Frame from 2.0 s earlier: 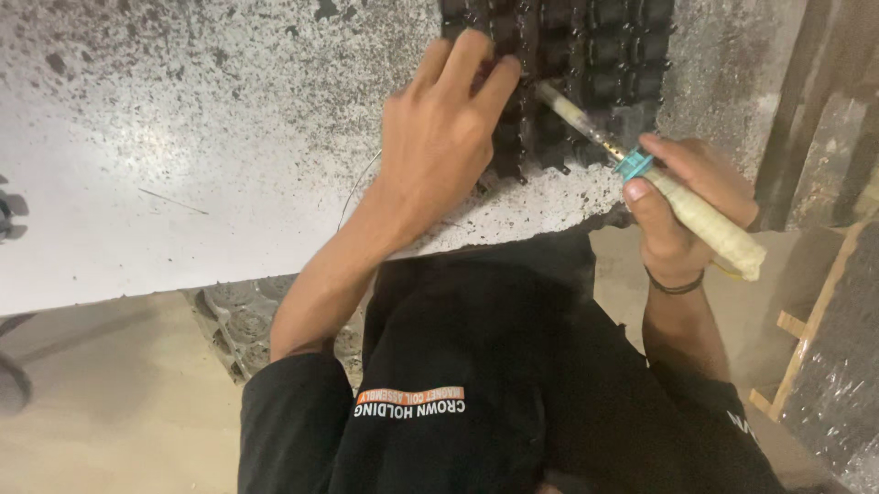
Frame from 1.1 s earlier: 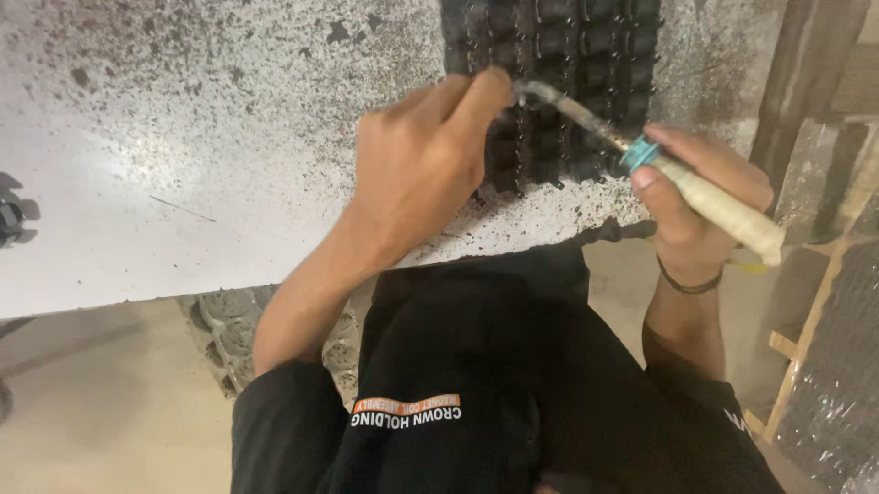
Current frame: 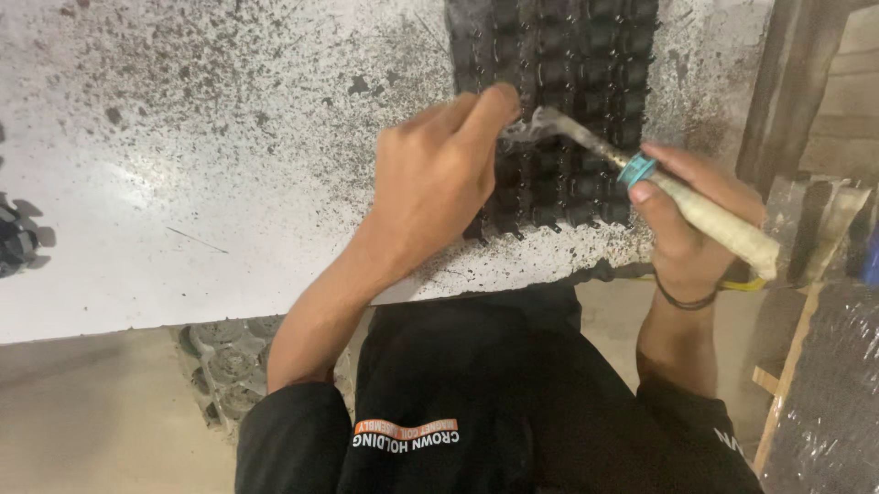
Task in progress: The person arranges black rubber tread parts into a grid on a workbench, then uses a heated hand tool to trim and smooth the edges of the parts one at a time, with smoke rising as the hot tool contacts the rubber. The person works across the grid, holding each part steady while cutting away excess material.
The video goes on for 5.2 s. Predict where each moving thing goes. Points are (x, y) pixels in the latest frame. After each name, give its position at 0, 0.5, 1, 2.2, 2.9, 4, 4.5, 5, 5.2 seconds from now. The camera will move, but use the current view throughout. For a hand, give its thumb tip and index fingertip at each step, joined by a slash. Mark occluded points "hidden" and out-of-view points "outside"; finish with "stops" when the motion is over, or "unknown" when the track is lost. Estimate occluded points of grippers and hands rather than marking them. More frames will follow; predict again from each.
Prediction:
soldering iron with teal collar: (652, 180) (636, 175) (603, 181) (620, 142) (633, 114) (649, 87) (638, 62) (626, 46) (663, 44)
thin solder wire: (518, 107) (523, 100) (524, 97) (506, 76) outside outside outside outside outside
left hand: (478, 130)/(501, 103) (492, 121)/(506, 99) (496, 132)/(509, 107) (473, 90)/(493, 70) (455, 30)/outside (455, 7)/outside (476, 19)/(490, 8) (496, 25)/outside outside
right hand: (633, 182)/(649, 141) (622, 177)/(638, 144) (586, 179)/(602, 140) (601, 142)/(616, 104) (618, 117)/(634, 77) (634, 89)/(651, 53) (622, 65)/(636, 33) (615, 55)/(627, 14) (643, 46)/(653, 11)

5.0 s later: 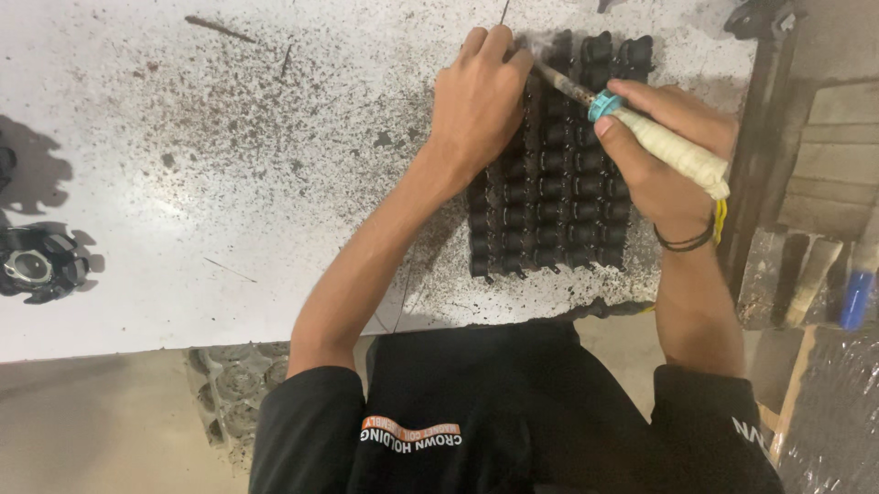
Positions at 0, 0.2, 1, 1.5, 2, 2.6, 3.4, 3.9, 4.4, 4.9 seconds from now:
soldering iron with teal collar: (621, 117) (653, 116) (588, 120) (581, 115) (598, 158) (576, 148) (586, 184) (573, 182) (599, 196) (580, 213)
thin solder wire: (530, 55) (502, 39) (486, 68) (492, 60) (481, 93) (496, 86) (492, 119) (493, 117) (471, 127) (494, 148)
left hand: (506, 85)/(519, 64) (479, 51)/(488, 47) (459, 87)/(469, 76) (472, 80)/(484, 63) (459, 110)/(468, 92) (470, 116)/(485, 91) (472, 138)/(481, 121) (474, 140)/(483, 124) (455, 144)/(466, 129) (474, 163)/(484, 148)
right hand: (611, 123)/(622, 91) (635, 117)/(644, 88) (575, 127)/(587, 97) (566, 123)/(574, 87) (583, 163)/(595, 136) (563, 150)/(573, 123) (566, 184)/(581, 154) (556, 181)/(568, 151) (580, 197)/(596, 165) (562, 215)/(576, 185)

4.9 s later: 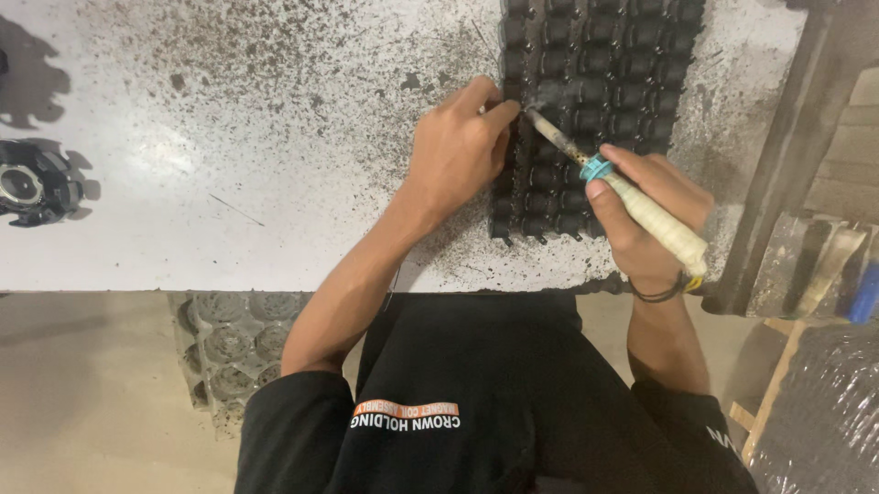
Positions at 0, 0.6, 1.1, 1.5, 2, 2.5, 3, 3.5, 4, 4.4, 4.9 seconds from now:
soldering iron with teal collar: (610, 180) (610, 169) (619, 203) (609, 205) (597, 210) (608, 256) (578, 251) (606, 251) (600, 271) (588, 274) (577, 266)
thin solder wire: (522, 108) (507, 91) (504, 125) (516, 132) (512, 130) (508, 167) (515, 161) (447, 214) (506, 192) (509, 188) (510, 182)
left hand: (498, 123)/(512, 108) (487, 111)/(495, 99) (475, 136)/(487, 118) (494, 145)/(504, 130) (499, 139)/(504, 126) (485, 182)/(494, 165) (495, 184)/(509, 167) (433, 185)/(458, 169) (482, 206)/(496, 186) (485, 202)/(498, 183) (493, 196)/(501, 183)
right hand: (591, 181)/(609, 149) (589, 167)/(605, 136) (608, 199)/(625, 171) (590, 203)/(608, 172) (587, 212)/(603, 181) (596, 255)/(611, 226) (567, 249)/(581, 219) (594, 247)/(611, 218) (584, 268)/(600, 240) (573, 270)/(588, 240) (569, 263)/(582, 236)

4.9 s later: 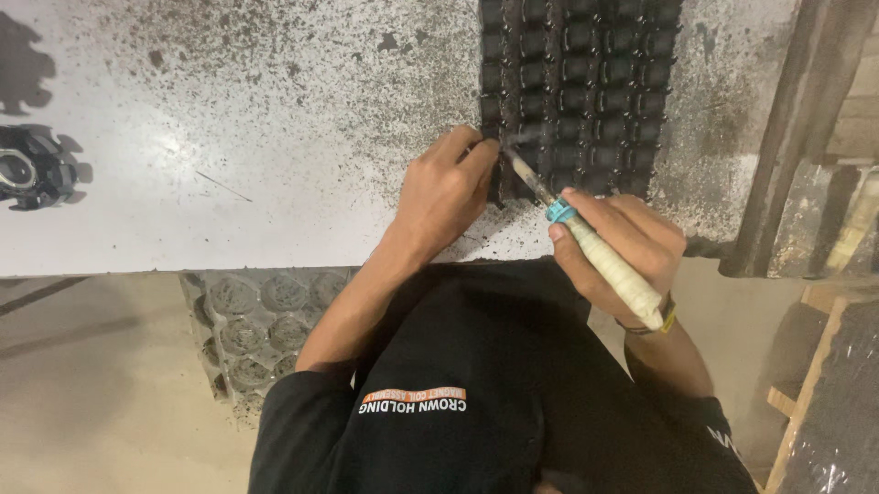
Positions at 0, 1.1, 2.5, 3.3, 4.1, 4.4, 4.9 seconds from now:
soldering iron with teal collar: (574, 226) (561, 264) (579, 285) (623, 261) (581, 269) stops
thin solder wire: (501, 147) (505, 175) (500, 208) (458, 234) (485, 187) stops
left hand: (485, 163)/(492, 148) (483, 192)/(497, 176) (481, 219)/(490, 207) (438, 225)/(454, 207) (470, 204)/(479, 189) (466, 205)/(477, 187) (472, 199)/(479, 189)
right hand: (565, 225)/(577, 194) (552, 260)/(565, 231) (570, 290)/(585, 263) (615, 268)/(614, 231) (560, 266)/(564, 238) stops

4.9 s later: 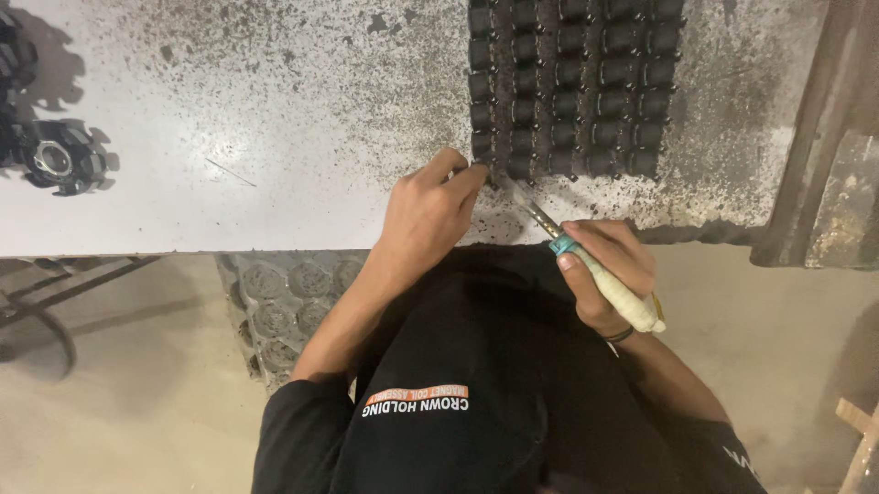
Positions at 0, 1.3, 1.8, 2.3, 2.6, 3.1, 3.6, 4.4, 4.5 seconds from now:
soldering iron with teal collar: (575, 255) outside outside outside stops
soldering iron with plain cream handle: hidden outside outside (756, 194) (663, 208) (597, 194) (576, 213) (577, 207) (570, 212)
thin solder wire: (489, 170) hidden (449, 206) (613, 271) (669, 272) (595, 243) (488, 144) (492, 149) (496, 151)
left hand: (476, 183)/(482, 173) (276, 112)/(290, 108) (426, 203)/(441, 196) (599, 277)/(612, 269) (651, 268)/(668, 258) (571, 241)/(591, 228) (473, 162)/(484, 142) (479, 171)/(486, 149) (476, 170)/(484, 151)
right hand: (568, 252)/(574, 221) outside (850, 241)/outside (856, 291)/outside (667, 256)/(698, 243) (643, 255)/(621, 181) (592, 229)/(591, 197) stops

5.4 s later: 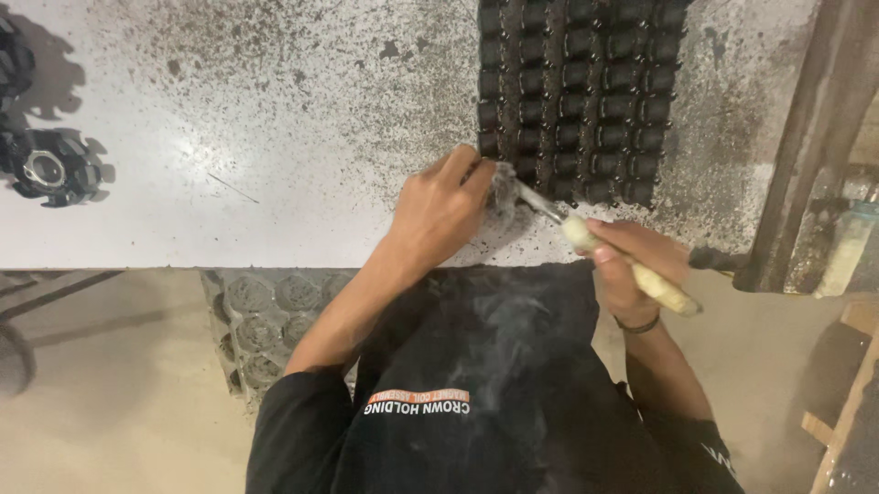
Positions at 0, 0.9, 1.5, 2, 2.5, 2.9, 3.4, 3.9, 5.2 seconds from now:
soldering iron with plain cream handle: (580, 233) (576, 204) (577, 204) (573, 201) (577, 168) (571, 159) (572, 155) (578, 154) (576, 124)
thin solder wire: (496, 166) (500, 143) (499, 141) (500, 137) (495, 83) (497, 102) (498, 94) (499, 99) (501, 71)
left hand: (476, 184)/(487, 169) (483, 159)/(494, 145) (484, 156)/(493, 141) (483, 150)/(491, 139) (453, 116)/(476, 84) (472, 121)/(487, 103) (483, 106)/(490, 100) (483, 111)/(490, 103) (483, 73)/(492, 66)
right hand: (610, 247)/(604, 218) (601, 221)/(590, 198) (601, 219)/(594, 196) (593, 216)/(586, 194) (605, 186)/(596, 162) (595, 174)/(587, 148) (598, 165)/(588, 143) (596, 170)/(588, 145) (601, 131)/(590, 110)

